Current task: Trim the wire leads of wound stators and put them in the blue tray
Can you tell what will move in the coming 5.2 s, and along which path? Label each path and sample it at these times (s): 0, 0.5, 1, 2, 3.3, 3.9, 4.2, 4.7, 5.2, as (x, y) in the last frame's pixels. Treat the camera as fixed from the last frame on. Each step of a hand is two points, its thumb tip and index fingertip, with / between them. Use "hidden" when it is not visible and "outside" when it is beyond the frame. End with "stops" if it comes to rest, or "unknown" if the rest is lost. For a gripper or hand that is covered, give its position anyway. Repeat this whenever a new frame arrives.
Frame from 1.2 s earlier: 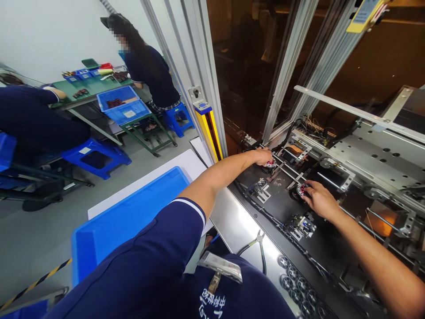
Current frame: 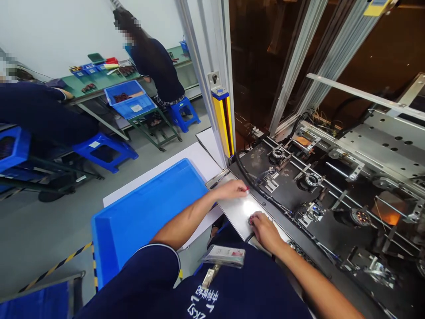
copper-wound stator: (246, 190) hidden hidden hidden (241, 198) stops
copper-wound stator: (252, 220) (248, 207) stops
copper-wound stator: (361, 217) (361, 217) (364, 217) (381, 222) (236, 204) stops
copper-wound stator: hidden outside (422, 267) (416, 265) hidden (244, 217) stops
bare gray stator core: hidden hidden hidden hidden hidden (291, 264) (290, 267) (286, 262) (282, 253)
left hand: (249, 192)/(247, 189) (261, 202)/(261, 198) (352, 219)/(362, 219) (371, 225)/(370, 224) (240, 209)/(239, 203) (244, 226)/(246, 221) (271, 245)/(274, 241) (284, 262)/(283, 254) (277, 250)/(284, 240)
right hand: (250, 222)/(251, 221) (351, 244)/(346, 235) (423, 275)/(422, 267) (412, 268)/(416, 265) (306, 248)/(298, 243) (286, 267)/(289, 260) (287, 271)/(290, 264) (282, 264)/(283, 257) (282, 256)/(281, 253)

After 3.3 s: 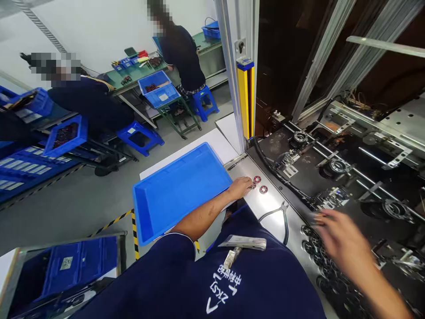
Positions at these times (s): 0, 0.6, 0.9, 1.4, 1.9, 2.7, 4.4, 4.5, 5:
bare gray stator core: hidden (305, 245) (304, 248) (300, 237) (298, 221) (305, 228) (301, 136) stops
left hand: (255, 191)/(255, 185) (259, 203)/(261, 199) (286, 223)/(289, 219) (299, 236)/(298, 233) (293, 217)/(301, 215) (307, 240)/(308, 224) (255, 184)/(254, 172) stops
right hand: (324, 227)/(315, 223) (299, 247)/(303, 241) (300, 251)/(303, 246) (296, 240)/(298, 234) (297, 226)/(298, 221) (303, 234)/(308, 228) (296, 138)/(298, 136) (295, 140)/(298, 138) (305, 144)/(300, 138)

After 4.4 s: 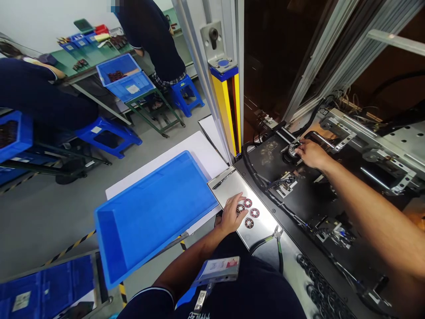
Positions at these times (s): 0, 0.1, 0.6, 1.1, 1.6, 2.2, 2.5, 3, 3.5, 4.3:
bare gray stator core: hidden hidden hidden hidden outside outside outside outside outside (337, 188)
left hand: (245, 209)/(243, 194) (245, 209)/(243, 194) (244, 209)/(242, 194) (244, 230)/(238, 207) (300, 295)/(302, 270) outside/(314, 304) outside/(303, 305) outside outside (240, 204)/(237, 194)
right hand: (290, 150)/(292, 148) (289, 152)/(291, 149) (300, 159)/(294, 152) (378, 270)/(413, 272) outside outside outside outside outside (340, 183)/(340, 185)

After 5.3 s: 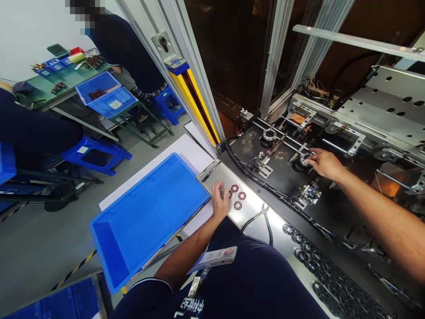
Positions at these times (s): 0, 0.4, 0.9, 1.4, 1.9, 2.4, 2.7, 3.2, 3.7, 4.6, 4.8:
bare gray stator core: hidden hidden (304, 257) (289, 253) (272, 244) (276, 246) (280, 257) (285, 251) (352, 192) (358, 194) (360, 195)
left hand: (226, 190)/(222, 182) (219, 203)/(216, 190) (251, 225)/(252, 215) (275, 247)/(273, 238) (266, 256)/(270, 240) (275, 253)/(280, 243) (282, 269)/(288, 256) (293, 259)/(299, 234) (274, 224)/(267, 212) (279, 232)/(272, 219) (275, 237)/(269, 225)

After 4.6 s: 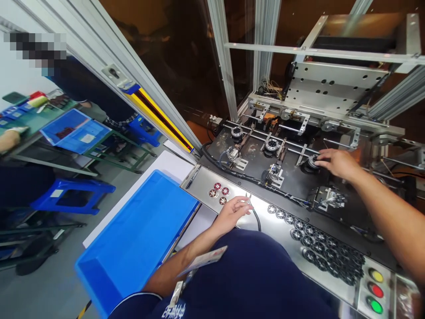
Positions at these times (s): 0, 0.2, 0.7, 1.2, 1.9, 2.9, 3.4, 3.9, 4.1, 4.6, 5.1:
bare gray stator core: hidden hidden (297, 258) (253, 232) (248, 242) (344, 195) (367, 184) (369, 184) (370, 183) (373, 183) (373, 183)
left hand: (252, 207)/(249, 201) (251, 213)/(248, 207) (266, 228)/(262, 219) (252, 230)/(260, 214) (242, 239)/(255, 226) (255, 205)/(250, 202) (257, 204)/(252, 203) (257, 205)/(252, 204) (256, 206)/(252, 205) (255, 205)/(251, 204) (239, 203)/(236, 202)

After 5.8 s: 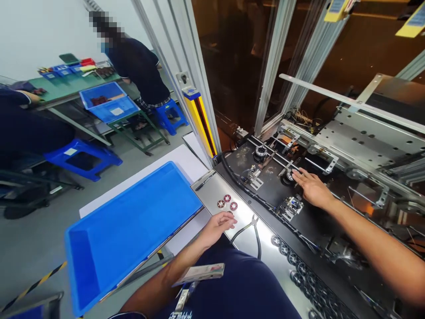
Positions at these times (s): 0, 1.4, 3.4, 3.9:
left hand: (237, 221)/(234, 220) (236, 218)/(229, 198) (233, 207)/(225, 192) (232, 207)/(225, 192)
right hand: (305, 189)/(292, 177) outside unknown

